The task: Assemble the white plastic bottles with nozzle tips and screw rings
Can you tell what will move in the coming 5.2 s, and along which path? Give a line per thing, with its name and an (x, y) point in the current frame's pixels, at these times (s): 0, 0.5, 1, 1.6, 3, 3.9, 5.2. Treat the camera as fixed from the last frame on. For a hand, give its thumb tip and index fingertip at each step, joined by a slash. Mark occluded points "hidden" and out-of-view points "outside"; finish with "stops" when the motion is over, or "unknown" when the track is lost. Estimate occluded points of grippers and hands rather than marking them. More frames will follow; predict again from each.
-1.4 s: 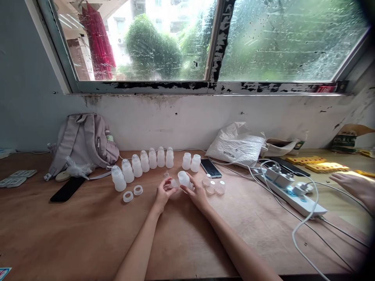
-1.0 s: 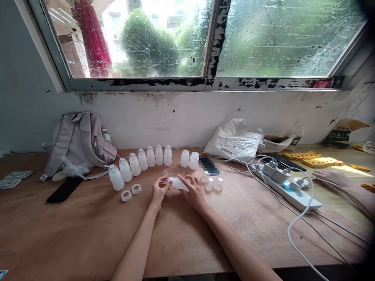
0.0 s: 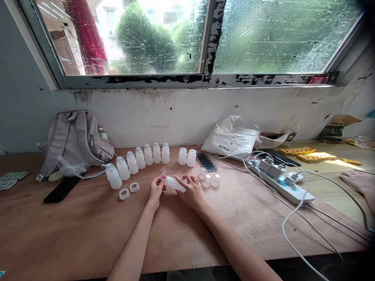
white screw ring with nozzle tip: (166, 181) (166, 182) (167, 181) (168, 182) (166, 175) (179, 179) (181, 182)
clear plastic cap: (206, 181) (206, 181) (206, 181) (206, 181) (206, 181) (194, 173) (185, 178)
left hand: (166, 177)/(166, 178) (165, 177)/(165, 183) (165, 178)/(165, 178) (166, 177)/(163, 175) (168, 177)/(171, 176) (180, 187)/(176, 181) (180, 188)/(178, 185)
right hand: (178, 188)/(174, 176) (179, 189)/(173, 177) (175, 191)/(174, 177) (173, 191)/(174, 184) (183, 179)/(182, 177) (197, 172)/(199, 168) (188, 177)/(190, 177)

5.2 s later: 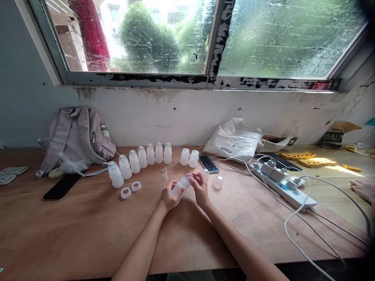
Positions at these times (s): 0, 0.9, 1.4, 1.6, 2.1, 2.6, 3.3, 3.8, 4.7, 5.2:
white plastic bottle: (178, 191) (176, 157) stops
white screw ring with nozzle tip: (185, 183) (178, 149) stops
white screw ring: (136, 186) (136, 186) (136, 186) (136, 186) (150, 183) (164, 180) (168, 187) (173, 187) (176, 187) (177, 185)
clear nozzle tip: (165, 177) (165, 177) (165, 177) (165, 177) (167, 174) (172, 182) (177, 184) (174, 187) (176, 186) (177, 184)
clear plastic cap: (189, 179) (178, 146) stops
left hand: (184, 189)/(181, 185) (163, 180)/(159, 173) (161, 181)/(158, 175) (157, 182)/(154, 175) (159, 183)/(160, 178) (167, 182)/(165, 175) (170, 187)/(168, 183) (168, 180)/(171, 182) (174, 193)/(179, 185) (176, 192)/(179, 183)
right hand: (191, 177)/(193, 177) (178, 149)/(178, 147) (176, 149)/(177, 145) (175, 153)/(176, 148) (171, 176)/(171, 175) (174, 188)/(171, 183) (179, 186)/(175, 181) (176, 187)/(173, 184) (180, 187)/(180, 186) (180, 186)/(179, 183)

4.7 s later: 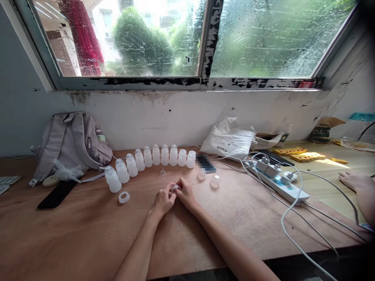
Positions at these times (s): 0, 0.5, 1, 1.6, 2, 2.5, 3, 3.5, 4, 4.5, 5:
white plastic bottle: (182, 158) (182, 158) (182, 158) (182, 158) (182, 158) (182, 158) (182, 186) (175, 186) (178, 185) stops
white screw ring: (174, 188) (175, 187) (173, 188) (167, 186) (164, 183) (162, 184) (166, 182) (161, 180) (166, 182) stops
clear nozzle tip: (174, 187) (175, 186) (172, 187) (168, 187) (163, 183) (162, 184) (165, 182) (160, 180) stops
left hand: (173, 195)/(177, 186) (174, 193)/(178, 185) (170, 188)/(173, 184) (170, 184)/(169, 179) (162, 183)/(164, 175) (160, 180)/(163, 178) (163, 179)/(166, 177) (158, 178)/(158, 176) (164, 180)/(162, 177) stops
right hand: (178, 189)/(178, 188) (178, 187)/(177, 184) (175, 188)/(174, 187) (174, 185)/(170, 180) (179, 180)/(180, 171) (182, 159)/(181, 153) (184, 177)/(183, 172) (174, 192)/(175, 182) (177, 190)/(176, 180) stops

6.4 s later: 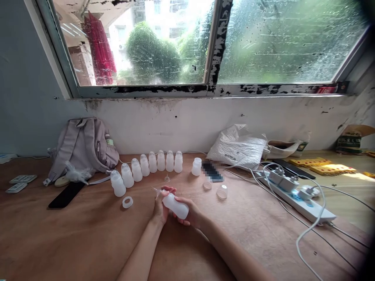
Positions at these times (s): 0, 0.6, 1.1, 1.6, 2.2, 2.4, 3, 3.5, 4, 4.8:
white plastic bottle: (179, 208) (174, 207) (180, 207) (171, 198) (172, 200) (178, 196) (181, 197) (182, 197) (181, 197) (186, 164)
white screw ring: (166, 198) (165, 197) (168, 197) (164, 186) (169, 185) (181, 187) (187, 187) (188, 189) (187, 188) (187, 156)
clear nozzle tip: (159, 192) (158, 190) (160, 190) (161, 179) (167, 177) (182, 181) (190, 182) hidden hidden hidden
clear plastic cap: (207, 184) (207, 184) (207, 184) (207, 184) (198, 185) (193, 180) (191, 182) (190, 185) (190, 184) (188, 154)
left hand: (167, 190)/(168, 187) (167, 189)/(168, 190) (169, 192)/(169, 190) (171, 189)/(170, 186) (175, 191)/(172, 188) (184, 200)/(175, 188) (185, 200)/(180, 191) (186, 201)/(182, 192) (186, 201)/(181, 191) (167, 191)/(164, 184)
right hand: (176, 196)/(170, 206) (169, 202)/(171, 203) (177, 196)/(172, 206) (189, 187)/(188, 180) (195, 188)/(197, 176) (195, 183)/(197, 176) (194, 185)/(193, 177) (194, 183)/(192, 182) (191, 183)/(190, 183) (186, 157)/(187, 153)

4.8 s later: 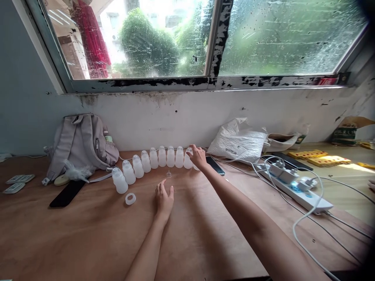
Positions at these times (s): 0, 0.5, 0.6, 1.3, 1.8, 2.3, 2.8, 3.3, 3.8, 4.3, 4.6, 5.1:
white plastic bottle: (199, 162) (199, 162) (199, 162) (199, 162) (199, 162) (199, 162) (199, 162) (199, 162) (199, 162) (200, 162) (200, 162) (181, 187)
white screw ring: (130, 199) (130, 199) (130, 199) (175, 192) (174, 187) (183, 190) (183, 192) (184, 192) (173, 189) (170, 184) stops
clear nozzle tip: (169, 174) (169, 174) (169, 174) (186, 187) (180, 194) (183, 191) (183, 192) (183, 192) (172, 188) (170, 183) (167, 183) (164, 183)
left hand: (171, 188)/(167, 180) (159, 184)/(153, 177) (156, 184)/(150, 177) (178, 195)/(178, 185) (172, 184)/(173, 182) (181, 191)/(183, 187) (181, 196)/(185, 189) (183, 197)/(186, 190) (174, 188)/(172, 184) (166, 182)/(169, 178) (164, 182)/(162, 177) (166, 183)/(166, 180)
right hand: (188, 153)/(189, 149) (180, 162)/(178, 158) (172, 175)/(170, 170) (186, 188)/(186, 187) (182, 192)/(182, 191) (183, 191)/(185, 189) (184, 192)/(184, 191) (185, 193)/(184, 187) (188, 183)/(188, 180) (195, 166)/(203, 162) (196, 167)/(203, 164) (184, 192)/(182, 183)

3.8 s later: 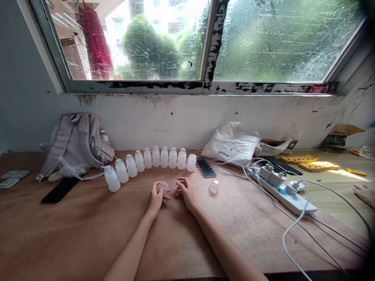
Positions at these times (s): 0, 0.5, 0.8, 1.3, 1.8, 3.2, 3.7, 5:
white plastic bottle: (191, 163) (192, 162) (192, 163) (171, 186) (175, 186) (176, 185) (175, 185) (173, 191)
clear nozzle tip: (163, 187) (161, 182) (159, 182) (155, 181) (156, 183) (157, 184) (154, 186) (154, 188)
left hand: (165, 186)/(164, 183) (157, 180)/(161, 177) (156, 180)/(155, 176) (157, 181)/(157, 179) (160, 183)/(160, 181) (157, 183)/(154, 180) (153, 180)/(152, 180) (156, 181)/(162, 185)
right hand: (179, 182)/(179, 180) (188, 167)/(196, 163) (188, 167)/(195, 165) (174, 191)/(173, 182) (178, 189)/(174, 180) (180, 179)/(178, 183) (178, 184)/(177, 179) (174, 193)/(174, 186)

